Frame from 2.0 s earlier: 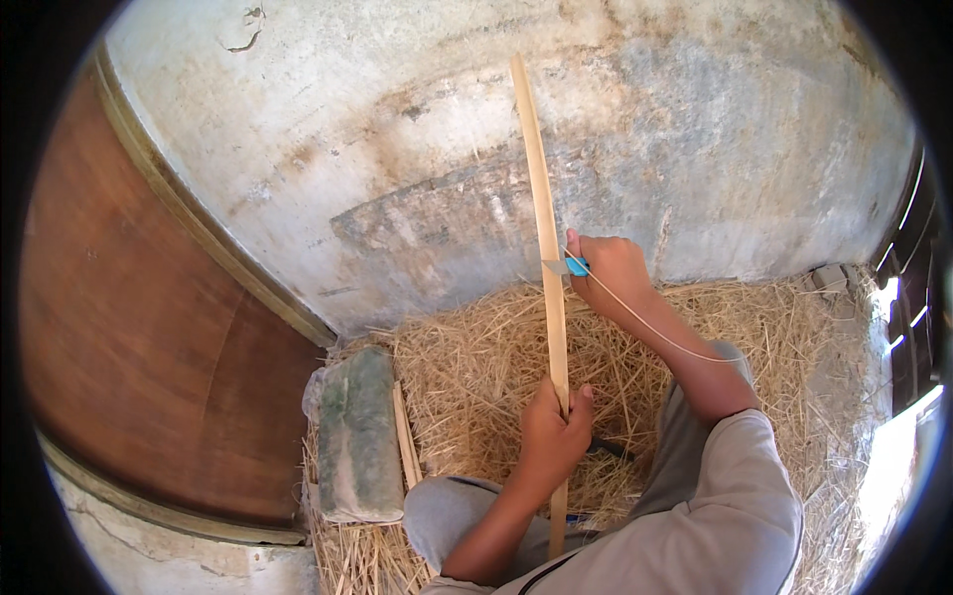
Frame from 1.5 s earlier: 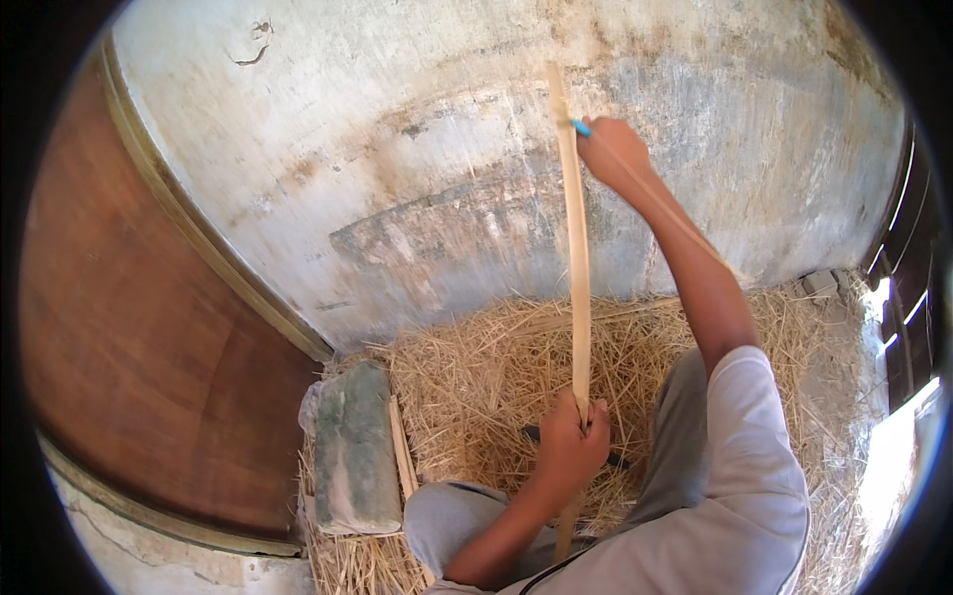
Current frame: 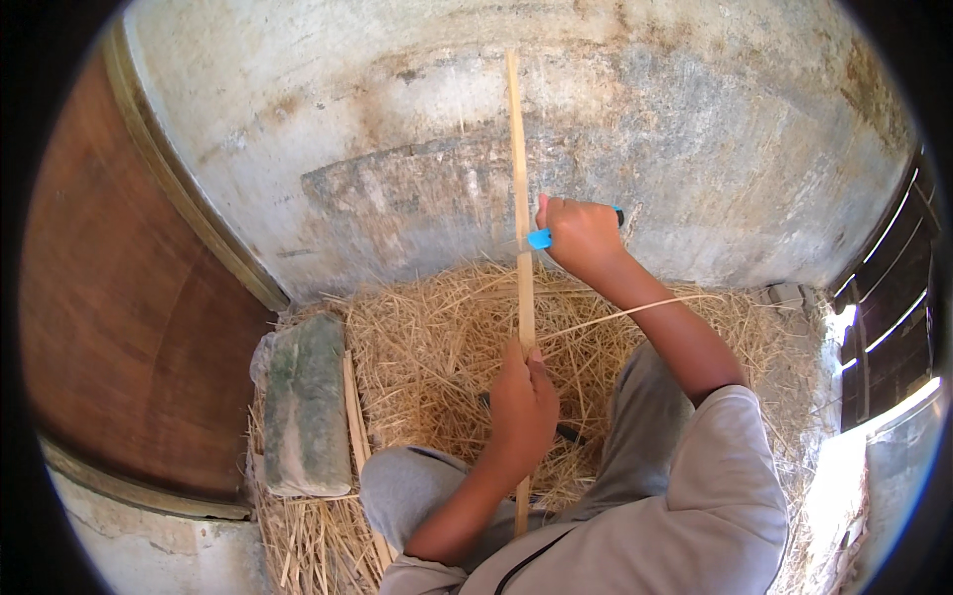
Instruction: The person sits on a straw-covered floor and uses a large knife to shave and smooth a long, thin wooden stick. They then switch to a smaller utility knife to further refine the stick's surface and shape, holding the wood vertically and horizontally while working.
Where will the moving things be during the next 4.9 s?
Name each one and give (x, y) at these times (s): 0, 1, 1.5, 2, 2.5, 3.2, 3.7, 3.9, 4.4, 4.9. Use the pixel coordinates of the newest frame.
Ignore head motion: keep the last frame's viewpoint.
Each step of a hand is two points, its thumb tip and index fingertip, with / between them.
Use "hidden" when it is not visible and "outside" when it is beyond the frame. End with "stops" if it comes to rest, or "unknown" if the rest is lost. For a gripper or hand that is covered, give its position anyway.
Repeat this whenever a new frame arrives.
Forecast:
long thin wooden stick: (526, 290) (581, 283) (548, 280) (546, 298) (558, 316) (604, 327) (616, 341) (609, 353) (537, 357) (516, 325)
blue utility knife: (551, 237) (593, 88) (728, 65) (574, 266) (573, 264) (631, 204) (651, 203) (656, 210) (657, 219) (549, 269)
left hand: (537, 354)/(535, 356) (569, 371)/(564, 362) (556, 359)/(556, 359) (550, 346)/(554, 366) (562, 361)/(560, 379) (599, 387)/(589, 401) (603, 416)/(589, 429) (590, 436)/(574, 447) (524, 446)/(529, 466) (521, 420)/(521, 435)
right hand: (538, 204)/(557, 226) (580, 75)/(590, 100) (707, 58)/(719, 81) (561, 252)/(574, 264) (577, 246)/(584, 261) (633, 197)/(634, 213) (659, 204)/(656, 210) (661, 214)/(660, 218) (647, 216)/(651, 228) (546, 257)/(557, 266)

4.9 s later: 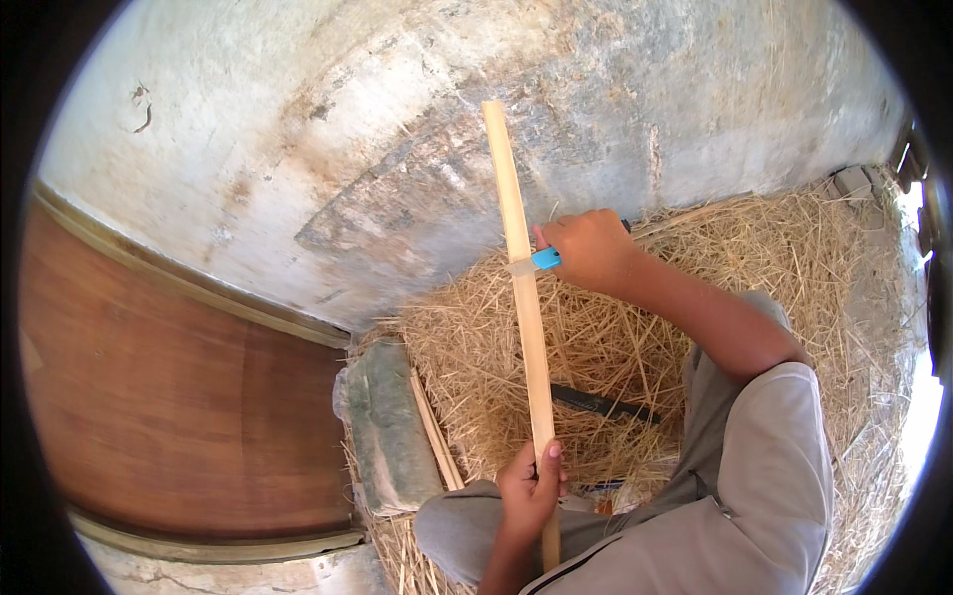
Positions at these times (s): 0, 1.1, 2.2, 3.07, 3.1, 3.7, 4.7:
long thin wooden stick: (532, 335) (530, 350) (522, 344) (650, 299) (665, 307) (545, 312) (568, 337)
blue utility knife: (555, 256) (550, 286) (542, 289) (546, 247) (546, 246) (548, 217) (576, 199)
left hand: (553, 444)/(561, 456) (554, 448)/(564, 461) (547, 411)/(558, 430) (623, 477)/(618, 486) (629, 490)/(620, 496) (574, 394)/(576, 409) (585, 419)/(578, 428)
right hand: (546, 243)/(565, 248) (565, 285)/(566, 284) (529, 265)/(553, 276) (664, 116)/(663, 122) (679, 119)/(678, 123) (536, 209)/(548, 220) (573, 184)/(591, 206)

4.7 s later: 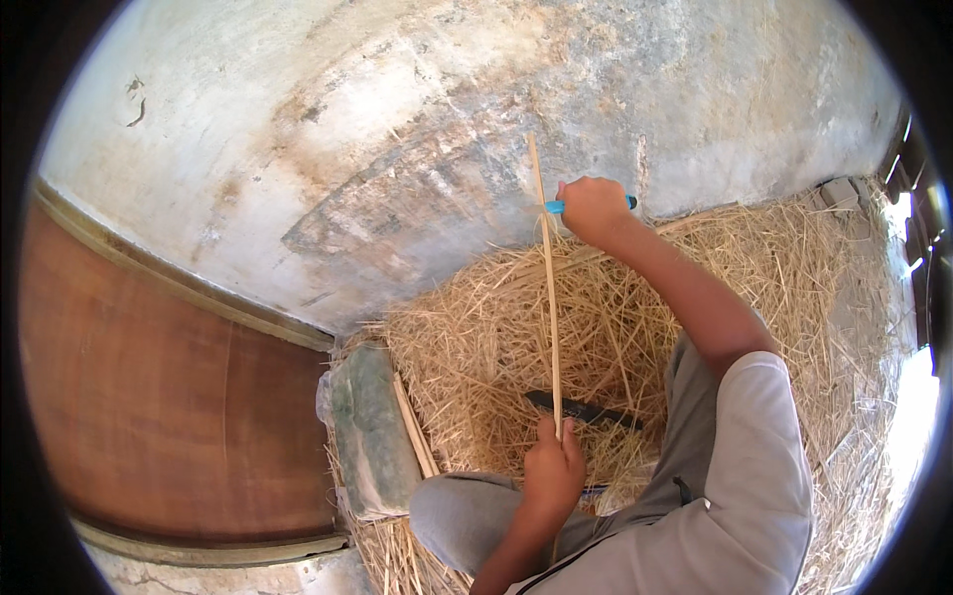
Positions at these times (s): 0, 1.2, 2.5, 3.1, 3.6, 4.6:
long thin wooden stick: (554, 342) (505, 335) (613, 321) (496, 356) (493, 355) (547, 350)
blue utility knife: (564, 207) (528, 315) (662, 127) (521, 341) (513, 309) (560, 214)
left hand: (570, 424)/(563, 433) (516, 378)/(532, 396) (611, 425)/(608, 438) (512, 393)/(524, 411) (511, 394)/(521, 415) (564, 392)/(566, 417)
right hand: (562, 192)/(579, 213) (515, 314)/(523, 308) (649, 131)/(655, 143) (522, 332)/(525, 327) (505, 289)/(518, 291) (551, 214)/(563, 223)

